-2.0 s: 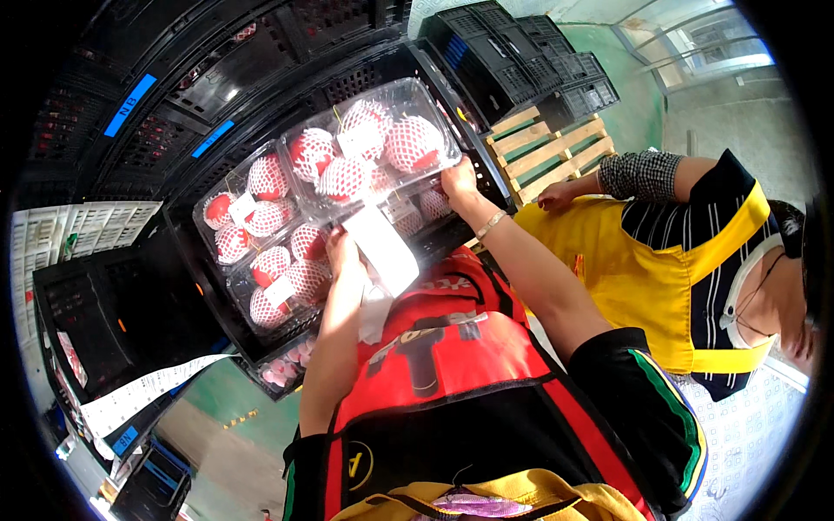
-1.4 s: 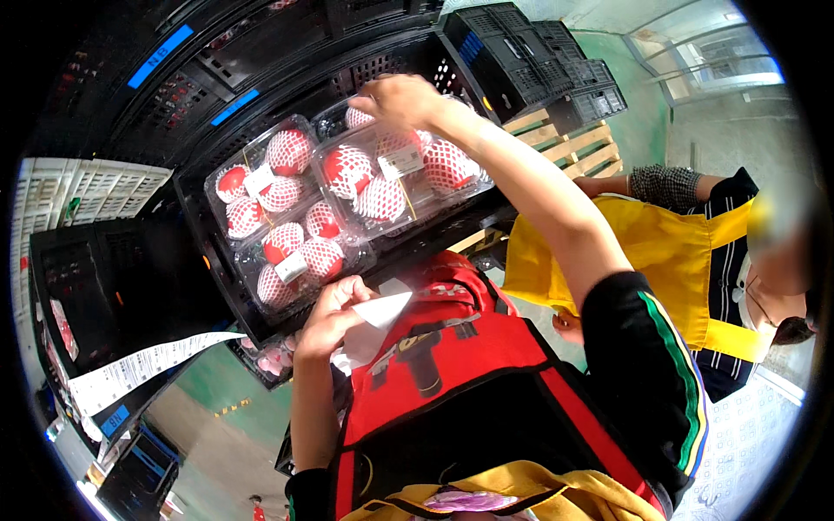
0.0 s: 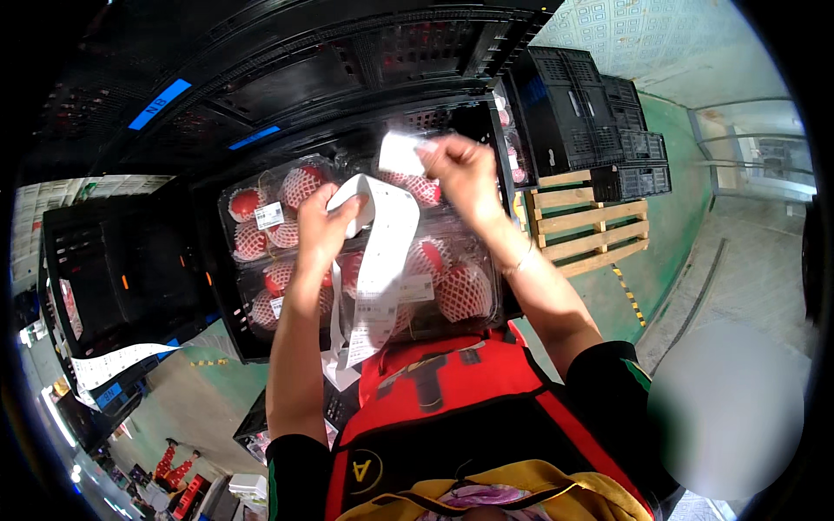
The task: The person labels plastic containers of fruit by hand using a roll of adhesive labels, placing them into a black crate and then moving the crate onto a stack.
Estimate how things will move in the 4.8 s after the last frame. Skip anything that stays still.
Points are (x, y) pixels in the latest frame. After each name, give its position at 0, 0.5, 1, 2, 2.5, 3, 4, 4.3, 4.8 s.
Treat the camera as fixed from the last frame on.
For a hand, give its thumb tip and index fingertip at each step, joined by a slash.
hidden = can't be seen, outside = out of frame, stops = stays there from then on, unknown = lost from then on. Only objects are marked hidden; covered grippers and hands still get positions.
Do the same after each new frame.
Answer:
white label strip: (382, 260) (394, 256) (384, 261) (292, 350) (272, 327) (323, 280) (288, 364) (299, 372) (308, 362)
clear fruit container: (276, 294) (276, 294) (276, 294) (276, 294) (276, 294) (276, 294) (293, 297) (293, 273) (258, 226)
clear fruit container: (276, 208) (276, 208) (276, 208) (409, 176) (403, 171) stops
left hand: (361, 197)/(357, 199) (401, 189)/(406, 186) (382, 200)/(382, 194) (278, 330)/(269, 328) (254, 287)/(254, 292) (299, 214)/(305, 211) (282, 365)/(277, 362) (297, 377)/(291, 378) (300, 357)/(295, 356)
right hand: (419, 158)/(418, 159) (434, 171)/(440, 168) (417, 158)/(421, 150) (454, 169)/(449, 137) (253, 286)/(250, 281) (331, 176)/(336, 174) (331, 268)/(334, 243) (314, 234)/(316, 213) (283, 236)/(252, 227)

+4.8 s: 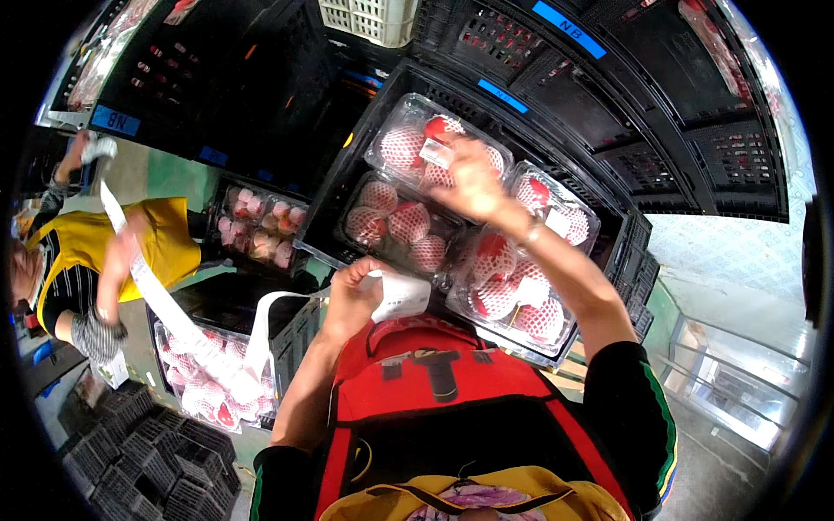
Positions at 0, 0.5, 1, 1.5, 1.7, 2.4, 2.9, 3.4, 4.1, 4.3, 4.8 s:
white label strip: (399, 296) (359, 276) (398, 269) (384, 267) (382, 268) (468, 308) (364, 263) (331, 227) (326, 224) (300, 269) (328, 279)
black plastic crate: (467, 221) (467, 221) (467, 221) (467, 221) (467, 221) (467, 221) (467, 221) (472, 221) (488, 230) (494, 245) (496, 252)
clear fruit container: (517, 293) (517, 293) (517, 293) (517, 293) (517, 293) (521, 289) (409, 226) (409, 231) (404, 248) (404, 275) (416, 285)
clear fruit container: (437, 150) (445, 153) (445, 153) (445, 153) (445, 153) (445, 153) (445, 153) (445, 153) (435, 151) (414, 170) (423, 194)
clear fruit container: (553, 208) (553, 208) (553, 208) (553, 208) (553, 208) (553, 208) (553, 208) (553, 208) (566, 221) (558, 218) (557, 216)
left hand: (392, 286)/(391, 281) (346, 267)/(348, 255) (395, 235)/(386, 225) (378, 242)/(381, 238) (376, 245)/(377, 244) (471, 290)/(473, 285) (357, 238)/(360, 228) (327, 178)/(330, 168) (326, 155)/(334, 160) (293, 184)/(306, 182) (324, 220)/(324, 220)
right hand: (444, 177)/(432, 146) (370, 233)/(363, 224) (460, 192)/(459, 187) (400, 230)/(406, 229) (393, 232)/(410, 219) (575, 295)/(569, 297) (469, 262)/(481, 254) (581, 278)/(608, 263) (588, 274)/(586, 278) (592, 263)/(588, 257) (595, 256)/(593, 255)

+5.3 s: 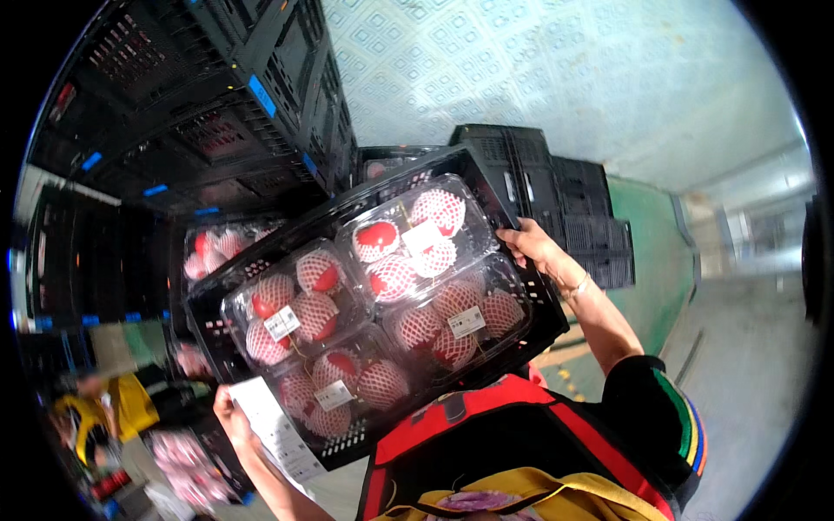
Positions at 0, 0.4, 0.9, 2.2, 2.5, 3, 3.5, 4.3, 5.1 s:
white label strip: (275, 427) (294, 434) (354, 415) (357, 341) (362, 322) (304, 385) hidden (142, 379) (183, 342)
black plastic crate: (374, 310) (360, 324) (377, 305) (333, 268) (378, 248) (277, 265) stops
clear fruit container: (339, 388) (347, 393) (370, 364) (362, 293) (413, 275) (327, 288) stops
clear fruit container: (292, 309) (296, 313) (319, 316) (315, 299) (354, 276) (278, 284) stops
clear fruit container: (410, 238) (371, 246) (342, 242) (285, 231) (330, 196) (277, 218) stops
left hand: (244, 391)/(242, 395) (265, 403)/(264, 402) (339, 394)/(337, 393) (353, 343)/(346, 338) (356, 324)/(352, 321) (304, 407)/(301, 413) unknown
right hand: (499, 234)/(502, 236) (503, 221)/(513, 226) (465, 181)/(478, 185) (351, 160)/(358, 155) (353, 150)/(350, 137) (373, 312)/(367, 311) (157, 422)/(153, 417) (138, 366)/(141, 362) (222, 298)/(226, 297)

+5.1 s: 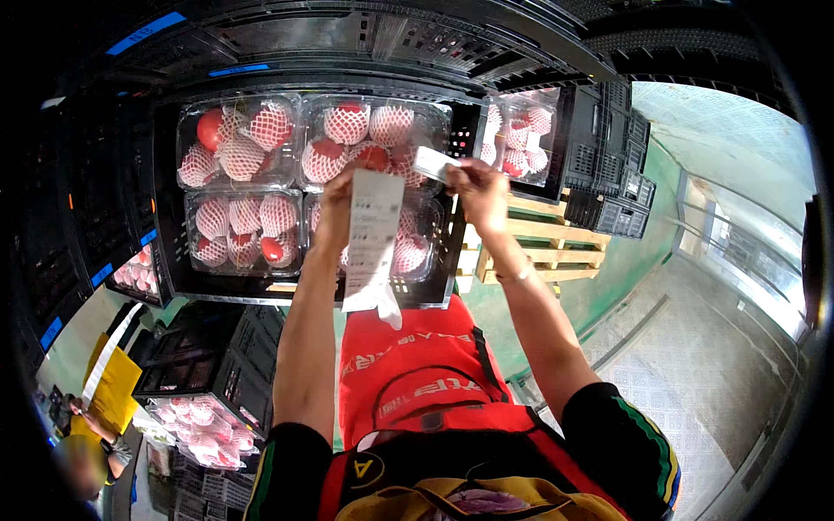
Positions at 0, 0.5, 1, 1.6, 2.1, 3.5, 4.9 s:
white label strip: (373, 241) (344, 268) (340, 304) (369, 300) (341, 291) (312, 283) (341, 314)
clear fruit container: (401, 241) (401, 241) (401, 241) (401, 241) (372, 235) (361, 242) (367, 145)
left hand: (369, 181)/(377, 167) (340, 240)/(337, 217) (328, 288)/(328, 290) (359, 286)/(365, 268) (319, 273)/(318, 269) (291, 265)/(295, 258) (322, 300)/(317, 293)
right hand: (452, 169)/(451, 166) (402, 172)/(420, 150) (351, 298)/(349, 282) (398, 247)/(400, 243) (414, 254)/(443, 225) (400, 279)/(430, 241) (470, 171)/(469, 166)

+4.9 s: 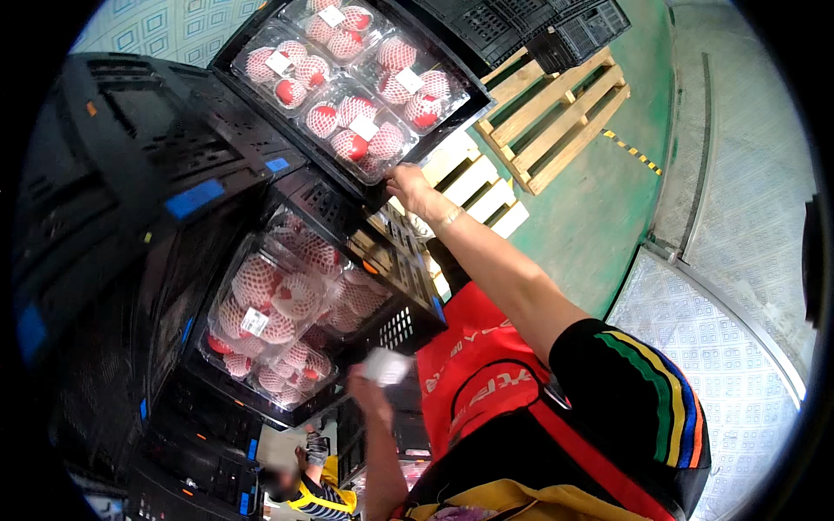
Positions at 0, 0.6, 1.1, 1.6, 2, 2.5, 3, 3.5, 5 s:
white label strip: (386, 367) (421, 367) (415, 368) (411, 366) (384, 387) (359, 395) (397, 325) (377, 359) (311, 403)
clear fruit container: (357, 130) (351, 130) (360, 122) (378, 133) (365, 149) (365, 149) hidden hidden hidden
left hand: (363, 371)/(360, 365) (412, 368)/(406, 370) (406, 368)/(401, 370) (403, 372)/(399, 377) (375, 384)/(371, 378) (352, 387)/(350, 385) (372, 316)/(370, 305) (359, 353)/(356, 351) (292, 400)/(287, 396)
right hand: (379, 180)/(381, 170) (356, 173)/(380, 169) (328, 160)/(358, 155) (367, 178)/(390, 161) (388, 380)/(377, 367) (368, 391)/(364, 384) (369, 282)/(372, 275) (365, 295)/(367, 279) (321, 351)/(316, 330)

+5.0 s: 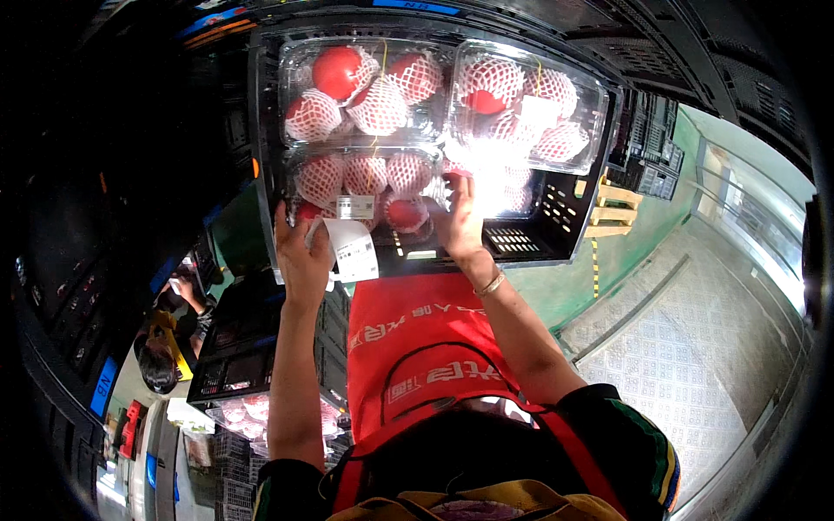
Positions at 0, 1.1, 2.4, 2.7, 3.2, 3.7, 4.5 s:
white label strip: (352, 249) (422, 259) (378, 242) (386, 216) (388, 263) (369, 270) (419, 244)
clear fruit container: (365, 191) (500, 199) stops
clear fruit container: (362, 89) (362, 89) (362, 89) (347, 91) (353, 187) (364, 195) (364, 195)
left hand: (323, 227)/(314, 218) (407, 241)/(409, 240) (361, 210)/(359, 195) (359, 138)/(364, 131) (361, 227)/(361, 225) (355, 263)/(351, 250) (396, 222)/(393, 214)
right hand: (422, 200)/(443, 176) (441, 256)/(435, 239) (409, 188)/(407, 172) (387, 72)/(379, 48) (366, 161)/(360, 131) (395, 236)/(382, 224) (469, 197)/(467, 192)

